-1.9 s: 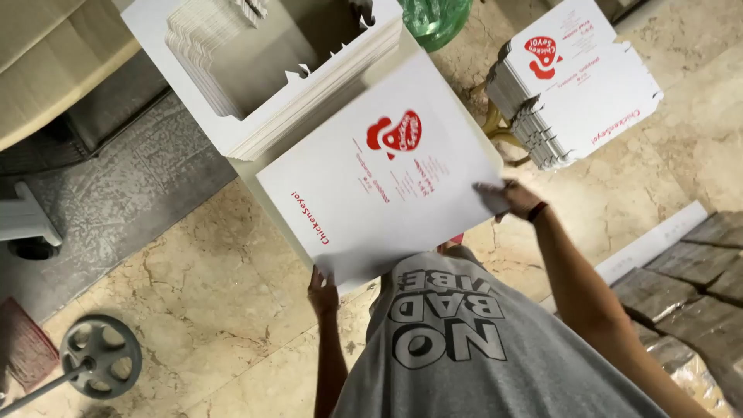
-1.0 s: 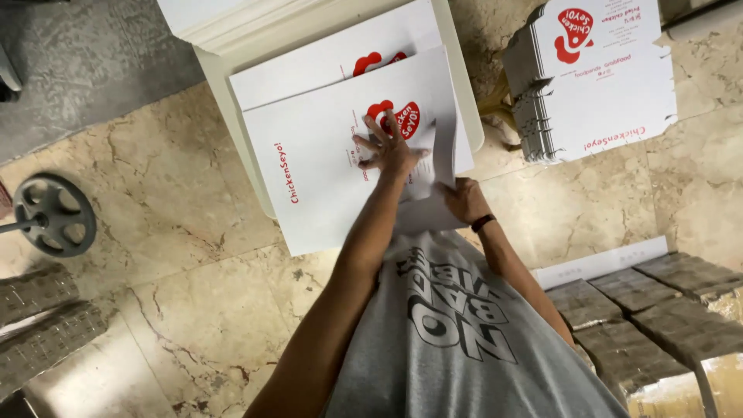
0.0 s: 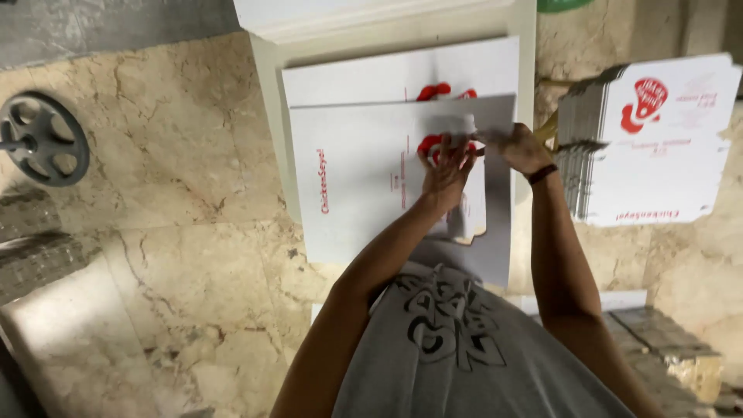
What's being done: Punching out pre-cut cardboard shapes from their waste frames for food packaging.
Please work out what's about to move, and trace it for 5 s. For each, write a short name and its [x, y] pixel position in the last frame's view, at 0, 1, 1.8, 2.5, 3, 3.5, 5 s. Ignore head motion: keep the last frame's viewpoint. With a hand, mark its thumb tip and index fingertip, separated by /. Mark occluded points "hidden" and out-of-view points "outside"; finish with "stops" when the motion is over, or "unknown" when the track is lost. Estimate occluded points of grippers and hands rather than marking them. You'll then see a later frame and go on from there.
printed white cardboard box blank: [404, 186] [405, 166] [412, 167] [407, 166] [411, 184] [404, 184] [392, 170]
left hand: [453, 186]/[474, 153] [410, 182]/[448, 159] [415, 213]/[445, 194] [413, 219]/[452, 190] [361, 220]/[386, 194] [348, 239]/[368, 200] [347, 226]/[385, 194]
right hand: [493, 139]/[492, 125] [550, 249]/[541, 252] [421, 245]/[428, 252] [408, 308]/[402, 299] [472, 247]/[456, 255] [359, 249]/[364, 247] [328, 260]/[326, 250]

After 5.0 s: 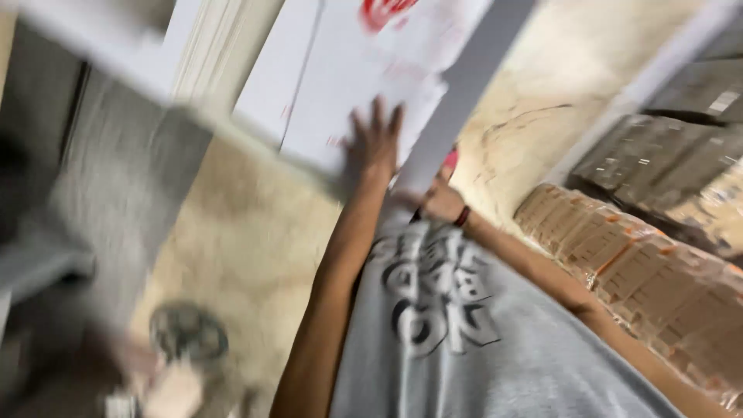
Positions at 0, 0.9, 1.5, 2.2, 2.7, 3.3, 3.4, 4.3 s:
printed white cardboard box blank: [383, 75] [391, 61] [413, 108] [386, 111] [391, 102] [381, 87] [381, 83] [376, 78]
left hand: [399, 164]/[401, 106] [370, 149]/[372, 94] [369, 73]/[340, 54] [388, 176]/[399, 172] [463, 172]/[466, 172] [493, 75]/[464, 30] [493, 66]/[462, 24] [478, 60]/[452, 18]
right hand: [409, 197]/[400, 193] [399, 200]/[395, 186] [461, 180]/[477, 173] outside [507, 83]/[513, 78] [493, 50]/[503, 47] [488, 44]/[498, 39] [504, 20]/[507, 33]

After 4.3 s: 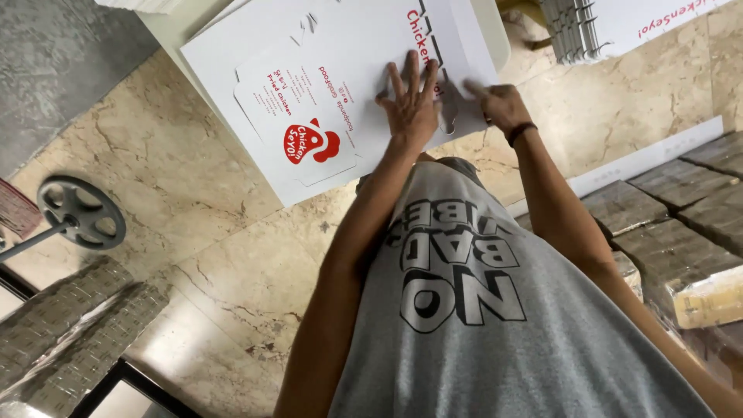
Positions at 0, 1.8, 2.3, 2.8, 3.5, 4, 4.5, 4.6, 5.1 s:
printed white cardboard box blank: [342, 81] [334, 92] [354, 95] [355, 99] [363, 91] [360, 96] [349, 86] [360, 99] [359, 85]
white cardboard waste frame: hidden hidden hidden hidden hidden hidden [350, 91] [359, 97] outside
left hand: [440, 112]/[432, 63] [389, 122]/[414, 76] [375, 161]/[365, 104] [370, 150]/[370, 97] [365, 144]/[375, 97] [300, 173]/[260, 166] [286, 170]/[259, 170] [277, 172]/[246, 170] [204, 142]/[143, 149]
right hand: [472, 92]/[473, 102] [401, 166]/[401, 177] [386, 159]/[384, 159] [384, 154]/[381, 173] [387, 155]/[381, 178] [459, 85]/[478, 70] [438, 52]/[461, 21] [443, 46]/[465, 15] outside

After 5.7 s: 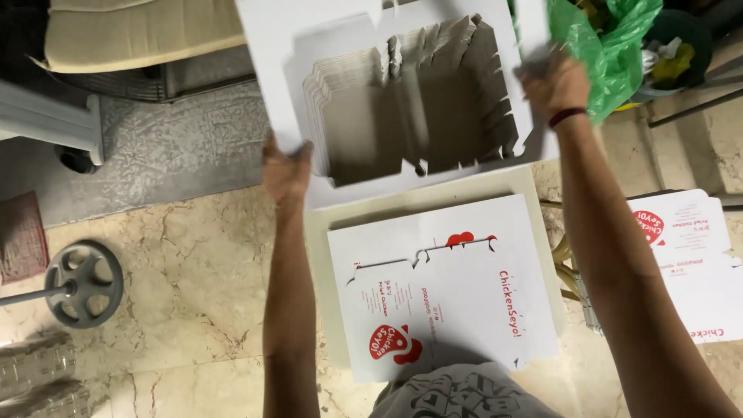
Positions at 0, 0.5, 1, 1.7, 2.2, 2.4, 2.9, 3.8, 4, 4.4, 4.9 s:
printed white cardboard box blank: [435, 304] [435, 304] [435, 304] [419, 320] [621, 314] [724, 303] [678, 266] stops
white cardboard waste frame: [401, 81] [400, 106] [408, 116] stops
printed pre-cut cardboard sheet: [430, 230] [430, 230] [430, 230] [430, 230] [430, 230] [430, 230] [430, 230] [435, 275] [424, 276] [432, 288] [437, 284]
left hand: [307, 142]/[270, 130] [354, 220]/[349, 180] [354, 233]/[327, 193] [346, 331]/[333, 315] [564, 259]/[581, 232] [690, 220]/[726, 199] [603, 356]/[600, 340] [351, 316]/[340, 307] [347, 311]/[340, 306] [351, 312]/[344, 309] [356, 318]/[347, 311]
right hand: [517, 73]/[536, 54] [489, 184]/[495, 159] [516, 215]/[524, 180] [496, 318]/[504, 311] [696, 408]/[698, 399] outside [612, 372]/[605, 377] [542, 328]/[554, 317] [534, 322]/[555, 322] stops

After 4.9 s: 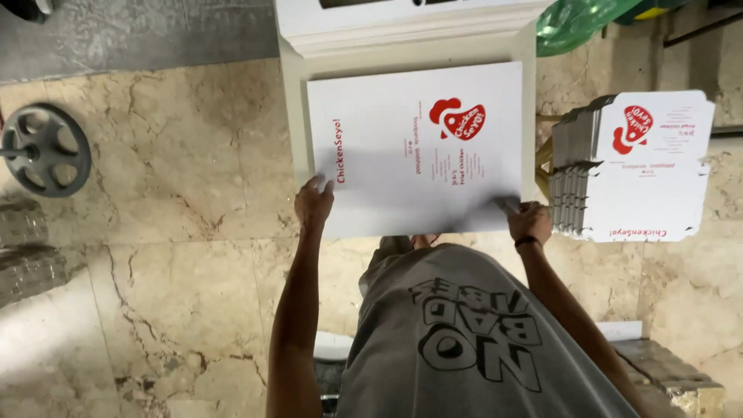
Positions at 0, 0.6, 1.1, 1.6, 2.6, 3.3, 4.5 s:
printed pre-cut cardboard sheet: [416, 151] [415, 150] [412, 151] [406, 181] [417, 193] [414, 176] [421, 168]
left hand: [332, 182]/[323, 177] [364, 205]/[325, 182] [349, 199]/[320, 182] [314, 226]/[310, 205] [319, 131]/[312, 112] [462, 198]/[464, 150] [452, 190]/[466, 142]
right hand: [498, 205]/[518, 209] [504, 207]/[516, 206] [505, 204]/[500, 199] [484, 236]/[484, 237] [479, 242]/[484, 243] [469, 230]/[476, 236] [485, 118]/[481, 122]

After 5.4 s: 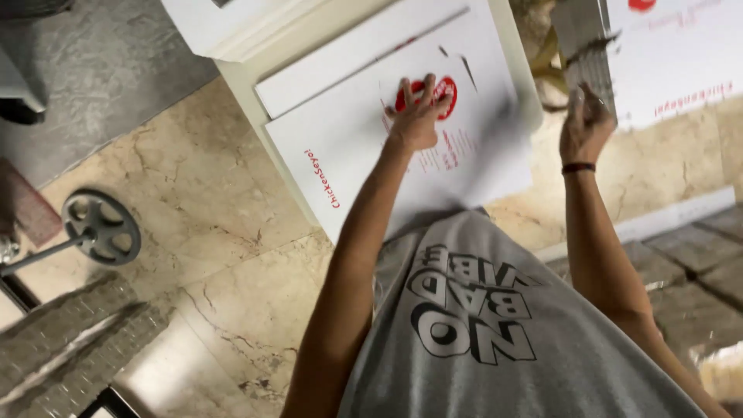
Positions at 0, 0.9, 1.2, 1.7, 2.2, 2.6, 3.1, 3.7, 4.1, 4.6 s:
printed pre-cut cardboard sheet: [397, 134] [404, 145] [405, 144] [395, 145] [410, 165] [405, 162] [393, 156] [406, 145] [410, 133] [418, 132]
left hand: [425, 136]/[450, 99] [430, 189]/[445, 147] [410, 170]/[448, 146] [415, 175]/[446, 138] [390, 186]/[405, 157] [364, 230]/[368, 185] [384, 216]/[390, 172] [366, 190]/[374, 145] [371, 198]/[375, 139] [364, 109]/[337, 73]
right hand: [574, 89]/[580, 83] [435, 204]/[442, 200] [430, 241]/[434, 235] [429, 228]/[402, 226] [505, 184]/[491, 188] [376, 227]/[378, 225] [405, 223]/[409, 226] [395, 230]/[398, 223] [357, 255]/[356, 243] [406, 219]/[404, 215]

